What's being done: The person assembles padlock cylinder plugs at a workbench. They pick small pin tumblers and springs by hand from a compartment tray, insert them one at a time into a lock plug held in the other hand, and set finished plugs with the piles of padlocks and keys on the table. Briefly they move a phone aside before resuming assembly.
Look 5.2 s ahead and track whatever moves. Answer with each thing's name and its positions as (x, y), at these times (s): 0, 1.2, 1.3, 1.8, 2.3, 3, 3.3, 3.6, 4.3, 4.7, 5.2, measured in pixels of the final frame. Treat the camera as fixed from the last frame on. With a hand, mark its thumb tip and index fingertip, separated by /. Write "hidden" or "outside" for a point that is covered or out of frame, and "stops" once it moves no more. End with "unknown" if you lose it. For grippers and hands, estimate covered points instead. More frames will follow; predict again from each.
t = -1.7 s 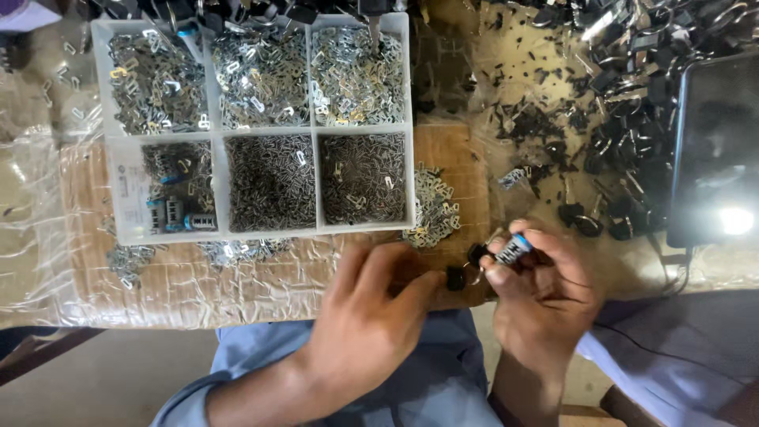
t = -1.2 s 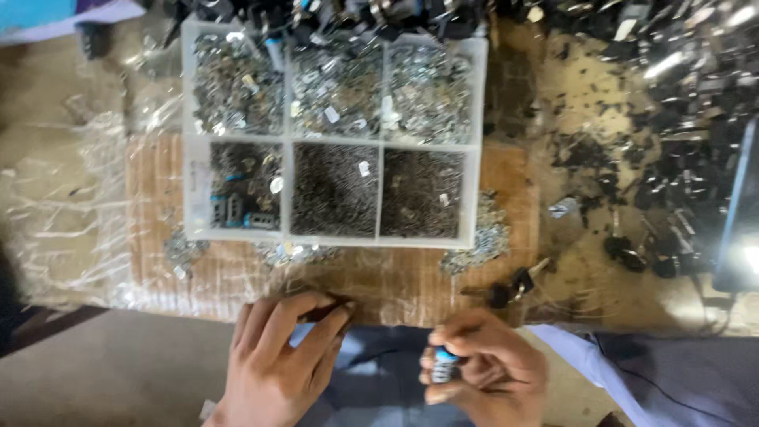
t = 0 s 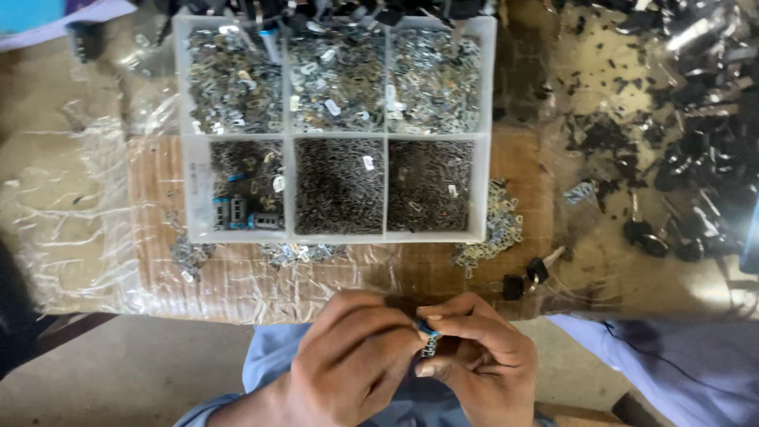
lock plug with blue cap: (429, 342) (441, 352) (429, 344) (412, 332) (370, 342) (343, 352) (359, 355) (401, 342) (397, 344) (399, 353) (392, 342)
left hand: (403, 347)/(405, 336) (361, 330)/(358, 313) (336, 305)/(333, 293) (391, 345)/(390, 338) (342, 349)/(342, 340) (263, 297)/(214, 248) (249, 318)/(245, 310) (320, 338)/(334, 333) (360, 326)/(346, 292) (350, 324)/(327, 268) (337, 332)/(329, 280)
right hand: (418, 363)/(430, 320) (434, 370)/(448, 331) (423, 364)/(439, 323) (406, 357)/(416, 316) (368, 365)/(374, 324) (340, 369)/(343, 327) (356, 375)/(360, 336) (396, 368)/(406, 321) (390, 362)/(401, 320) (392, 369)/(404, 331) (388, 365)/(399, 322)

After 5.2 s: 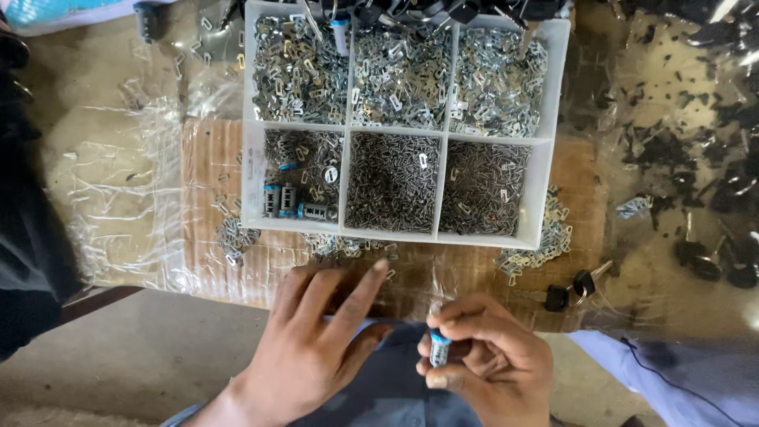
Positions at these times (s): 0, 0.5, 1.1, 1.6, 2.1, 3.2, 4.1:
lock plug with blue cap: (439, 348) (446, 346) (489, 361) (475, 384) (495, 368) (427, 339) (456, 344)
left hand: (378, 332)/(377, 278) (414, 372)/(416, 367) (488, 369)/(490, 363) (473, 388)/(476, 352) (434, 338)/(447, 321) (412, 360)/(423, 354) (385, 317)/(392, 285)
right hand: (433, 370)/(448, 327) (442, 370)/(456, 327) (484, 392)/(496, 347) (472, 406)/(487, 378) (483, 391)/(506, 352) (423, 366)/(433, 324) (447, 367)/(463, 325)

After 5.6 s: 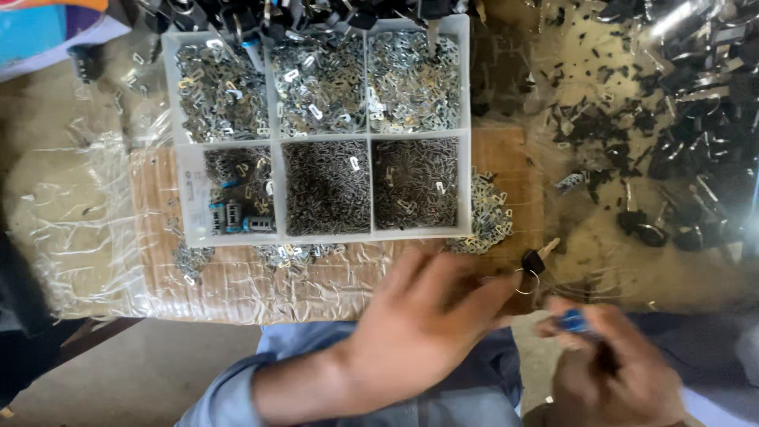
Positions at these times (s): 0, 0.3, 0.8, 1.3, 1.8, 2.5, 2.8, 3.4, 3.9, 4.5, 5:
lock plug with blue cap: (572, 321) (489, 316) (362, 356) hidden hidden hidden hidden hidden hidden hidden hidden
pair of black-headed keys on a ring: (527, 272) (361, 343) (337, 389) hidden hidden hidden hidden hidden hidden hidden hidden
lock plug with blue cap: (226, 177) (226, 177) (226, 177) (226, 177) (289, 172) (376, 166) (396, 167) (390, 166) (387, 176) stops
left hand: (481, 311)/(495, 286) (393, 353)/(384, 326) (323, 376)/(312, 370) (192, 216)/(162, 198) (210, 191)/(214, 171) (324, 177)/(319, 168) (321, 178)/(309, 162) (322, 166)/(317, 157) (333, 165)/(317, 155) (317, 176)/(304, 156) (318, 178)/(305, 165)
right hand: (550, 343)/(562, 315) (486, 338)/(500, 312) (379, 368)/(386, 350) (415, 392)/(394, 366) (371, 271)/(364, 198) (369, 171)/(355, 130) (379, 159)/(368, 136) (359, 184)/(363, 138) (363, 179)/(362, 146) (354, 180)/(357, 146) (359, 175)/(356, 140)

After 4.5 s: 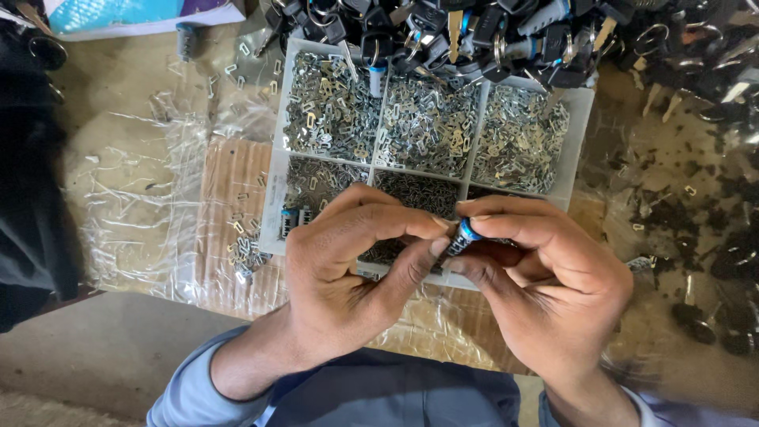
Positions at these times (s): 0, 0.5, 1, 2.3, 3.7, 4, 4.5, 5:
lock plug with blue cap: (463, 236) (465, 233) (461, 236) (460, 232) (462, 230) (456, 238) (460, 252) (479, 231)
left hand: (438, 245)/(435, 226) (435, 246)/(429, 233) (433, 248)/(424, 239) (429, 239)/(431, 215) (426, 242)/(418, 221) (425, 247)/(413, 234) (428, 260)/(399, 250) outside/(470, 416)
right hand: (462, 249)/(480, 220) (468, 244)/(481, 215) (461, 250)/(478, 216) (458, 247)/(475, 211) (459, 243)/(478, 210) (452, 251)/(467, 220) (449, 255)/(478, 242) (478, 255)/(500, 218)

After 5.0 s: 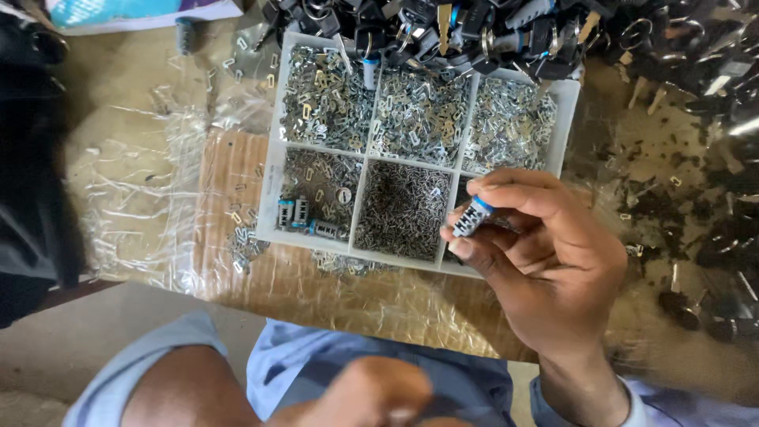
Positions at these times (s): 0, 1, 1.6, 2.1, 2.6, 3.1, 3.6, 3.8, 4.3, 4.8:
lock plug with blue cap: (472, 217) (531, 410) (584, 396) (594, 342) (589, 371) (408, 393) (397, 378) (401, 375) (393, 379) (415, 364)
pair of black-headed keys on a ring: hidden hidden (418, 384) (560, 340) (545, 329) stops
left hand: (461, 410)/(463, 396) outside (454, 416)/(477, 370) (537, 389)/(564, 344) (420, 362)/(446, 345) (285, 319)/(285, 291) (295, 306)/(266, 259) (297, 302)/(264, 255) (298, 305)/(256, 252) (298, 331)/(298, 318)
right hand: (470, 239)/(492, 203) outside/(544, 398) (572, 423)/(610, 400) (585, 360)/(621, 338) (571, 394)/(616, 360) (399, 411)/(412, 373) (388, 399)/(399, 360) (390, 397)/(403, 360) (381, 400)/(393, 365) (401, 388)/(416, 346)

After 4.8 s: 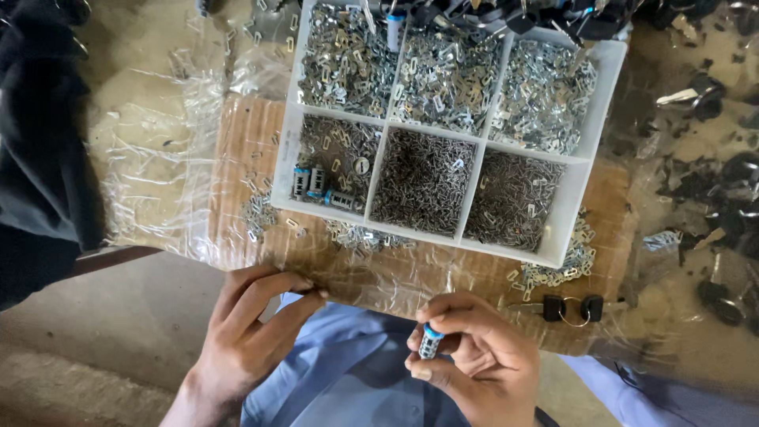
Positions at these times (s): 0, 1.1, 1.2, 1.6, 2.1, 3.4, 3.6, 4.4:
lock plug with blue cap: (431, 342) (412, 365) (418, 369) (460, 367) (397, 371) (451, 382) (501, 384) (435, 344)
left hand: (310, 302)/(310, 289) (316, 306)/(308, 269) (322, 322)/(328, 305) (440, 365)/(444, 358) (370, 347)/(364, 311) (444, 394)/(461, 370) (482, 373)/(497, 334) (409, 381)/(419, 356)
right hand: (415, 365)/(432, 322) (403, 383)/(415, 342) (411, 387)/(422, 345) (450, 388)/(466, 345) (393, 397)/(400, 351) (445, 394)/(455, 366) (486, 404)/(506, 368) (426, 377)/(439, 337)

